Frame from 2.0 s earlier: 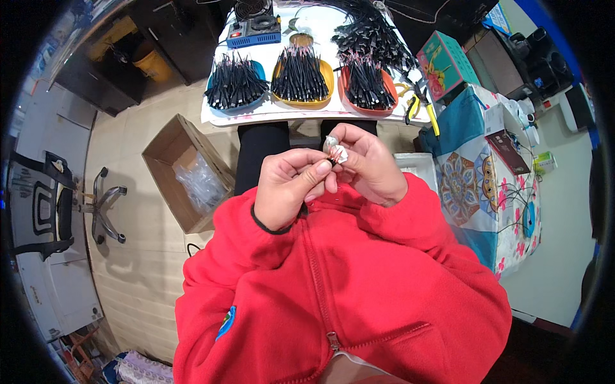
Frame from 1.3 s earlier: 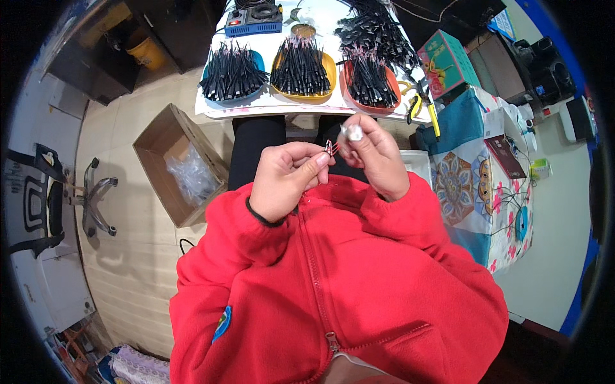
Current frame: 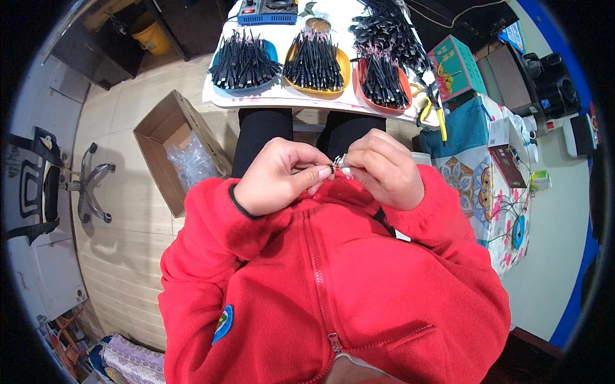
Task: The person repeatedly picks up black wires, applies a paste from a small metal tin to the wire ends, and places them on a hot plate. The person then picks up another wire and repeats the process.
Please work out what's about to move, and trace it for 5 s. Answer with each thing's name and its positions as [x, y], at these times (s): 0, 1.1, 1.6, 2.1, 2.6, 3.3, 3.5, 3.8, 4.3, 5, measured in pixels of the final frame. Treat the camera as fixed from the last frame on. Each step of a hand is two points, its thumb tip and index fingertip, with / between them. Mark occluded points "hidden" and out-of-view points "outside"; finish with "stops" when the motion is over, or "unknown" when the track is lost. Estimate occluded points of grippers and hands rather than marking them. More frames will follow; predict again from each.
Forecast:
black cable bundle with stripped ends: [333, 168] [330, 167] [329, 173] [321, 169] [320, 175] [330, 184] [334, 178] [326, 173] [328, 178] [338, 119]
left hand: [327, 174]/[331, 173] [324, 176]/[325, 169] [323, 177]/[331, 179] [311, 171]/[319, 164] [308, 174]/[320, 167] [320, 186]/[332, 179] [320, 180]/[330, 171] [321, 175]/[329, 171] [322, 181]/[329, 173] [331, 123]/[337, 119]
right hand: [349, 171]/[351, 161] [351, 165]/[354, 157] [352, 172]/[348, 154] [364, 161]/[364, 155] [338, 170]/[338, 160] [345, 184]/[348, 175] [348, 172]/[338, 181] [348, 178]/[350, 166] [348, 178]/[342, 172] [355, 113]/[348, 104]

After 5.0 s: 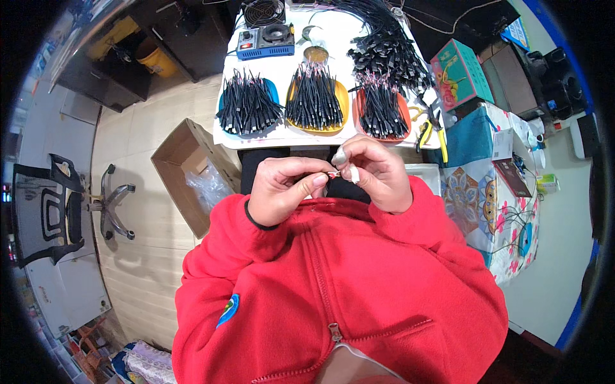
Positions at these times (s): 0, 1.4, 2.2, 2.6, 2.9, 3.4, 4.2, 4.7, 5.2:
black cable bundle with stripped ends: [332, 175] [306, 55] [310, 53] [297, 50] [261, 35] [264, 37] [269, 31] [236, 89] [532, 236]
left hand: [325, 180]/[331, 173] [296, 57]/[295, 57] [301, 59]/[301, 59] [293, 52]/[293, 49] [257, 36]/[259, 32] [260, 36]/[261, 36] [263, 32]/[265, 30] [229, 97]/[228, 88] [334, 142]/[338, 113]
right hand: [347, 168]/[340, 160] [307, 190]/[302, 189] [304, 192]/[300, 192] [303, 193]/[301, 192] [303, 194]/[301, 193] [305, 194]/[302, 193] [304, 191]/[302, 190] [308, 167]/[301, 156] [523, 240]/[512, 232]

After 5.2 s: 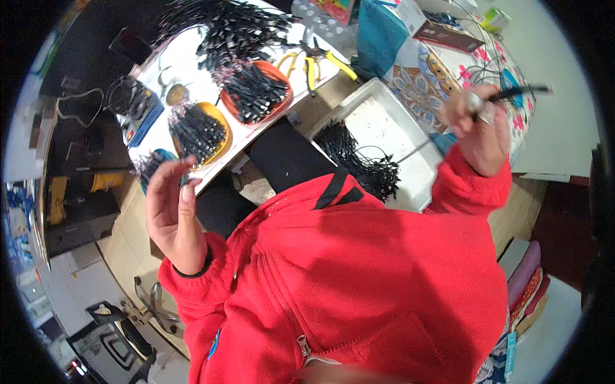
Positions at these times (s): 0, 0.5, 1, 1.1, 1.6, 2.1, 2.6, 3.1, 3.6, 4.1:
black cable bundle with stripped ends: [500, 96] [350, 140] hidden hidden hidden hidden hidden hidden hidden hidden
short black wire: hidden hidden hidden hidden [153, 171] [149, 182] [183, 196] [190, 189] [200, 180] [191, 176]
left hand: [185, 188]/[172, 163] [214, 203]/[214, 197] [159, 201]/[156, 201] [160, 191]/[158, 195] [165, 167]/[162, 175] [150, 186]/[153, 183] [191, 203]/[194, 200] [185, 194]/[194, 189] [201, 187]/[199, 179] [189, 181]/[192, 171]
right hand: [490, 109]/[469, 108] [348, 138]/[346, 143] [331, 139]/[337, 144] [309, 143]/[316, 146] [260, 165]/[265, 163] [211, 159]/[212, 162] [182, 181]/[175, 178] [192, 171]/[187, 166] [198, 169]/[199, 169] [215, 110]/[223, 107]

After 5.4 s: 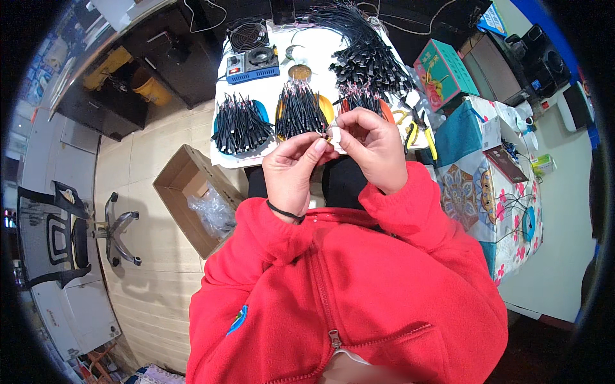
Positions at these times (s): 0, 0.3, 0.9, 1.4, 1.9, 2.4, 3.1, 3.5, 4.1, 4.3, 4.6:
short black wire: [324, 140] [331, 146] [340, 153] [323, 142] [317, 131] [332, 161] [343, 156] [345, 156] [349, 166] [349, 166] [342, 162]
short black wire: [327, 139] [334, 145] [342, 153] [325, 142] [319, 130] hidden hidden hidden hidden hidden hidden
short black wire: hidden hidden hidden [349, 107] [369, 111] [336, 161] hidden hidden hidden hidden hidden
left hand: [319, 143]/[322, 135] [325, 150]/[331, 142] [335, 158]/[342, 158] [322, 146]/[329, 143] [317, 135]/[324, 131] [330, 139]/[340, 133] [340, 158]/[346, 157] [339, 160]/[351, 159] [344, 167]/[355, 168] [346, 170]/[355, 165] [338, 165]/[347, 160]
right hand: [336, 135]/[334, 126] [344, 136]/[337, 136] [353, 136]/[345, 137] [351, 102]/[361, 107] [370, 94]/[369, 95] [342, 149]/[343, 147] [356, 157]/[358, 148] [358, 155]/[352, 146] [361, 157]/[345, 146] [362, 155]/[344, 144] [349, 150]/[333, 140]

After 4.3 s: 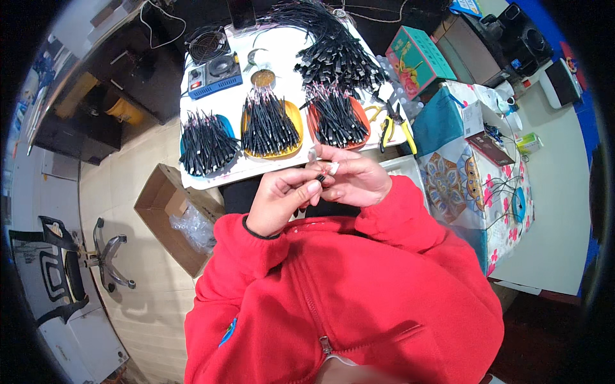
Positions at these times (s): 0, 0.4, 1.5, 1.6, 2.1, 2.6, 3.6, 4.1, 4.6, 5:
short black wire: [320, 179] [313, 173] [277, 148] [287, 142] [269, 76] [265, 185] [142, 271] [225, 229] [253, 216] [255, 220]
long black USB cable: hidden hidden [372, 36] [376, 38] [300, 188] [277, 235] [204, 292] [283, 275] [283, 266] [292, 268]
left hand: [316, 184]/[326, 176] [309, 177]/[318, 170] [276, 151]/[285, 151] [286, 144]/[297, 143] [269, 82]/[284, 78] [261, 191]/[272, 182] [149, 280]/[136, 257] [225, 235]/[226, 215] [252, 218]/[259, 207] [255, 225]/[264, 213]
right hand: [333, 166]/[312, 156] [319, 160]/[302, 151] [368, 27]/[372, 37] [383, 35]/[389, 46] [355, 234]/[361, 232] [335, 251]/[335, 241] [188, 255]/[190, 248] [248, 238]/[249, 229] [266, 216]/[261, 204] [277, 220]/[271, 210]

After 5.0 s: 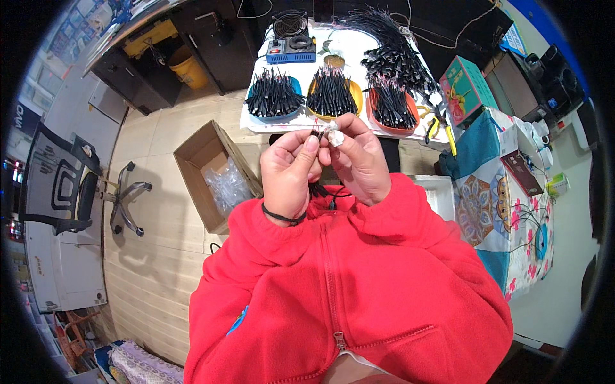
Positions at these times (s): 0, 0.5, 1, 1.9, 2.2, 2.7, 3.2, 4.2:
short black wire: [315, 134] [330, 147] [335, 151] [336, 153] [336, 150] [338, 152] [317, 151] [340, 156]
long black USB cable: [334, 195] [342, 202] [347, 203] [349, 199] [346, 200] [348, 203] [342, 204] [259, 168]
left hand: [313, 139]/[323, 134] [327, 151]/[337, 150] [331, 154]/[343, 154] [332, 157]/[342, 151] [331, 152]/[341, 153] [334, 157]/[342, 158] [317, 154]/[324, 158] [327, 172]/[334, 162]
right hand: [336, 136]/[332, 129] [348, 134]/[335, 122] [347, 138]/[335, 137] [341, 142]/[333, 135] [342, 142]/[330, 133] [357, 129]/[350, 134] [383, 117]/[381, 127] [351, 161]/[349, 160]

